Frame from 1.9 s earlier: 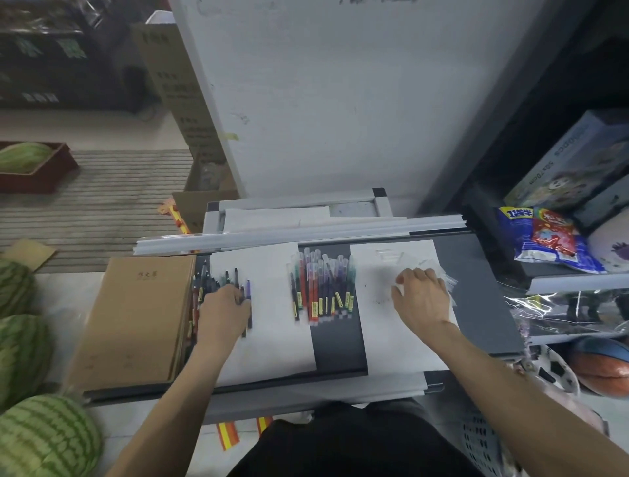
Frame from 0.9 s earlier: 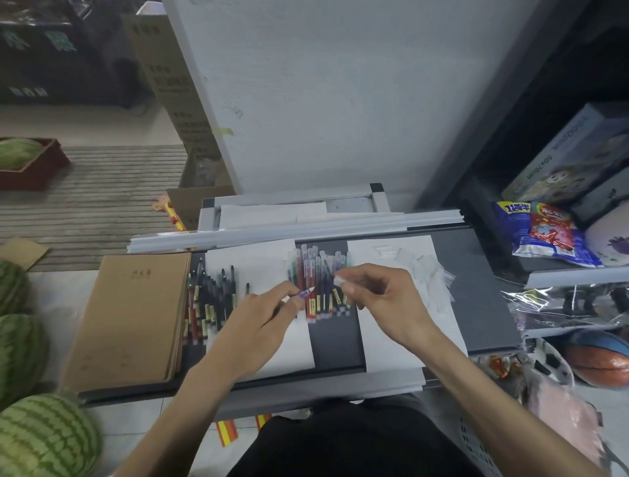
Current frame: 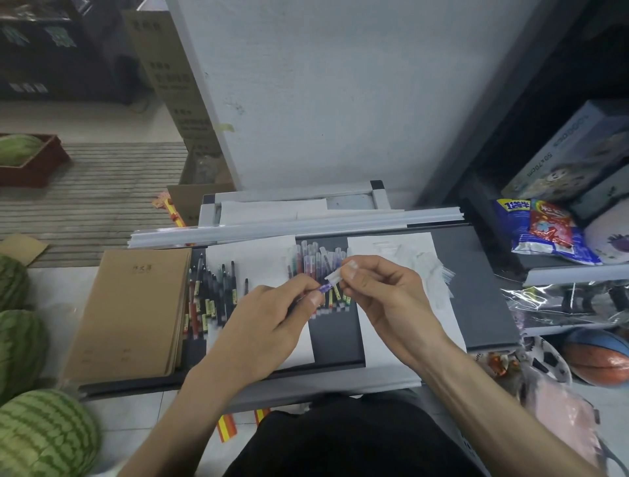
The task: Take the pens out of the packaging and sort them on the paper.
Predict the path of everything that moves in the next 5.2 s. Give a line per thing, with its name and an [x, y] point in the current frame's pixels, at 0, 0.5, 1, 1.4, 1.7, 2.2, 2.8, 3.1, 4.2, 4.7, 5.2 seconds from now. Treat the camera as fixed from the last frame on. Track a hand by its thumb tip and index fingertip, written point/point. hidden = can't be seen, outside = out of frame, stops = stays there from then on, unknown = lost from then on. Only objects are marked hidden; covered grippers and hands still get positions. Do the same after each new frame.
purple pen: [314, 293] [316, 294] [319, 293] [317, 312] [313, 323] [304, 328] [304, 309] [304, 311] [304, 311] hidden hidden
black pen with yellow label: [246, 288] [246, 288] [246, 288] [246, 288] [246, 288] [246, 288] [246, 288] [246, 288] [260, 293] [318, 307] [331, 306]
clear pen cap: [335, 276] [344, 276] [334, 281] [329, 301] [336, 315] [308, 307] [304, 286] [302, 287] [302, 287] hidden hidden
clear pen cap: hidden hidden hidden hidden hidden hidden hidden hidden [406, 285] [359, 286] [360, 267]
left hand: [316, 294]/[317, 303] [315, 296]/[318, 305] [325, 289]/[331, 308] [324, 316]/[322, 326] [302, 332]/[307, 331] [303, 349]/[299, 344] [308, 325]/[303, 325] [298, 323]/[293, 319] [256, 296]/[250, 307] [313, 300]/[317, 317] [322, 298]/[331, 311]
right hand: [350, 276]/[344, 269] [351, 274]/[354, 268] [341, 278]/[336, 279] [333, 297]/[329, 299] [346, 309]/[343, 312] [311, 324]/[307, 319] [354, 311]/[347, 309] [410, 288]/[410, 280] [412, 294]/[405, 284] [365, 284]/[356, 263] [372, 269]/[360, 260]

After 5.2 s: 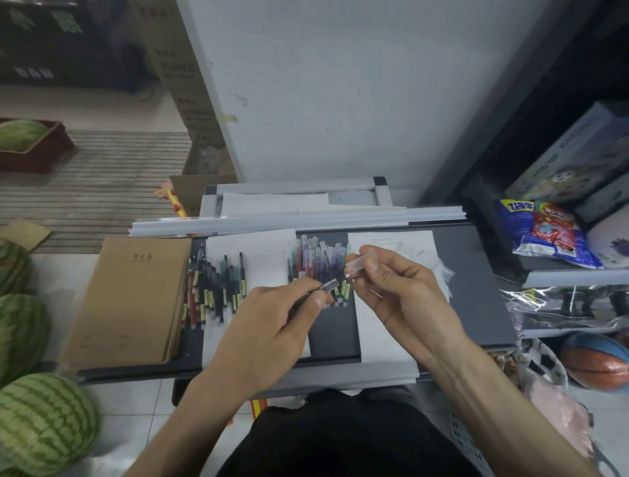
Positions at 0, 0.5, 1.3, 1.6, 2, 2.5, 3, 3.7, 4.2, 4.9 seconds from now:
black pen with yellow label: [313, 294] [321, 299] [307, 324] [307, 316] [306, 309] stops
black pen with yellow label: [243, 274] [243, 274] [243, 274] [243, 274] [243, 274] [243, 274] [244, 267] [310, 271] [318, 275] [326, 290]
clear pen cap: [358, 263] [338, 284] [307, 291] [303, 282] [305, 285] [305, 285] [305, 285] hidden hidden hidden
clear pen cap: hidden hidden hidden hidden hidden hidden [378, 269] [357, 254] [355, 256] [344, 277]
left hand: [319, 291]/[327, 305] [314, 296]/[330, 312] [313, 309]/[305, 309] [309, 302]/[300, 305] [314, 305]/[297, 301] [278, 290]/[271, 287] [243, 273]/[236, 279] [306, 274]/[319, 285] [316, 278]/[326, 286] [330, 290]/[339, 304]
right hand: [369, 265]/[358, 255] [342, 285]/[339, 277] [358, 305]/[356, 296] [421, 293]/[425, 281] [430, 300]/[435, 285] [425, 285]/[424, 272] [371, 269]/[371, 261] [368, 249]/[364, 246] [367, 248]/[366, 245] [352, 270]/[357, 271]

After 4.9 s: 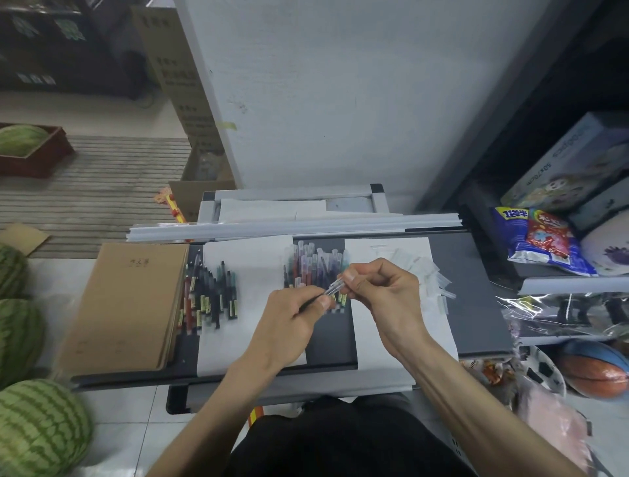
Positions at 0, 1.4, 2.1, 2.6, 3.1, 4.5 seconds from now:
black pen with yellow label: [320, 296] [318, 321] [325, 318] [326, 323] stops
green pen with yellow label: hidden [238, 283] [282, 289] [330, 301] [326, 304] [321, 296]
clear pen cap: [339, 283] [316, 293] [321, 294] hidden hidden hidden
left hand: [325, 296]/[334, 310] [240, 292]/[234, 286] [280, 296]/[278, 287] [325, 310]/[330, 304] [319, 311]/[325, 309] [321, 296]/[329, 299]
right hand: [348, 276]/[352, 277] [313, 301]/[322, 309] [330, 296]/[338, 305] [419, 291]/[408, 277] [420, 284]/[411, 275] [350, 294]/[346, 290]

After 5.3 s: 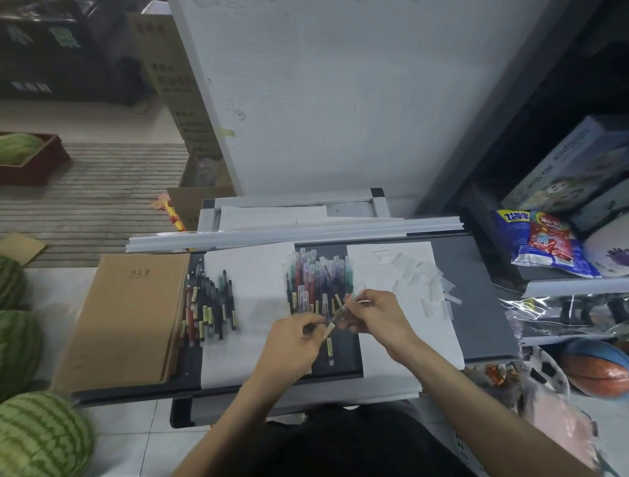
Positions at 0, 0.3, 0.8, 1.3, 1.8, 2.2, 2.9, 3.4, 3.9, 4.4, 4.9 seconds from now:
green pen with yellow label: [337, 317] [343, 326] [339, 325] [341, 335] stops
black pen with yellow label: hidden hidden [225, 278] [226, 276] [287, 300] [305, 310] [324, 295] [322, 296] [324, 307] [336, 309] [353, 334]
clear pen cap: [356, 294] [344, 294] [334, 296] [333, 302] hidden hidden hidden hidden hidden hidden hidden
clear pen cap: hidden hidden hidden hidden hidden [413, 305] [368, 283] [359, 285] [344, 301] [352, 296] [354, 304]
left hand: [321, 323]/[329, 326] [248, 308]/[249, 304] [231, 307]/[231, 308] [232, 304]/[230, 301] [288, 299]/[285, 304] [310, 306]/[310, 317] [322, 294]/[334, 283] [318, 293]/[331, 281] [314, 304]/[326, 301] [330, 314]/[346, 319] [222, 295]/[226, 294]
right hand: [347, 299]/[346, 310] [340, 304]/[347, 316] [332, 303]/[346, 316] [363, 297]/[370, 311] [435, 305]/[438, 304] [409, 306]/[411, 306] [368, 286]/[363, 277] [357, 287]/[353, 278] [344, 300]/[336, 300] [349, 302]/[341, 311] [351, 306]/[357, 313]

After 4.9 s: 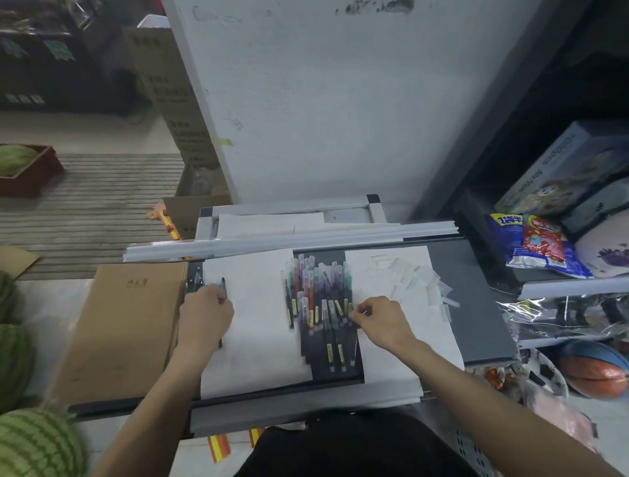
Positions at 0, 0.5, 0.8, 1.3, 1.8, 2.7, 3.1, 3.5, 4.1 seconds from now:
black pen: [224, 289] [234, 288] [249, 287] [292, 306] [319, 293] [350, 302] [348, 318] [344, 329] [304, 315]
clear pen cap: hidden hidden hidden hidden [353, 301] [369, 289] [355, 306] [356, 313] [295, 304]
left hand: [221, 303]/[226, 302] [229, 304]/[225, 309] [245, 304]/[240, 311] [289, 317]/[285, 320] [301, 308]/[310, 313] [314, 299]/[316, 318] [325, 304]/[312, 333] [326, 324]/[322, 345] [294, 336]/[299, 351]
right hand: [350, 311]/[356, 318] [341, 312]/[363, 327] [366, 298]/[372, 311] [413, 294]/[398, 289] [352, 292]/[353, 292] [356, 299]/[350, 294] [345, 312]/[339, 318] [340, 320]/[339, 325] [381, 314]/[381, 315]

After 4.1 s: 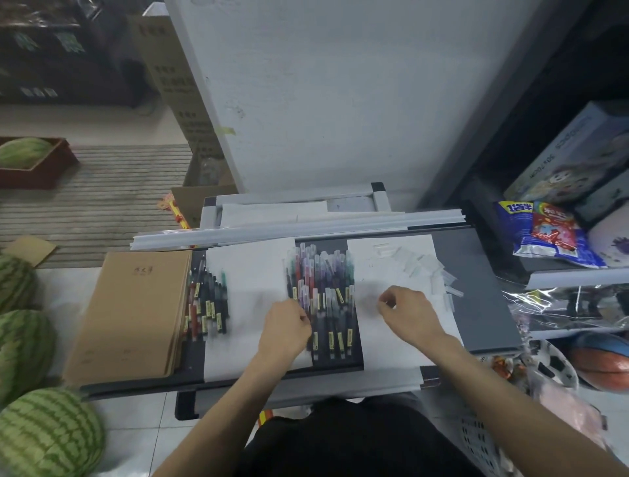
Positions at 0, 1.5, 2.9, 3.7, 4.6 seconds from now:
green pen: [225, 293] [222, 279] [319, 299] [332, 320] [279, 313]
clear pen cap: hidden hidden [376, 287] [353, 306] [276, 285]
left hand: [294, 323]/[298, 337] [238, 300]/[236, 293] [321, 300]/[316, 320] [335, 319]/[323, 344] [278, 305]/[273, 302]
right hand: [381, 302]/[382, 304] [436, 285]/[419, 270] [372, 292]/[364, 285] [346, 308]/[341, 304] [432, 283]/[430, 272]

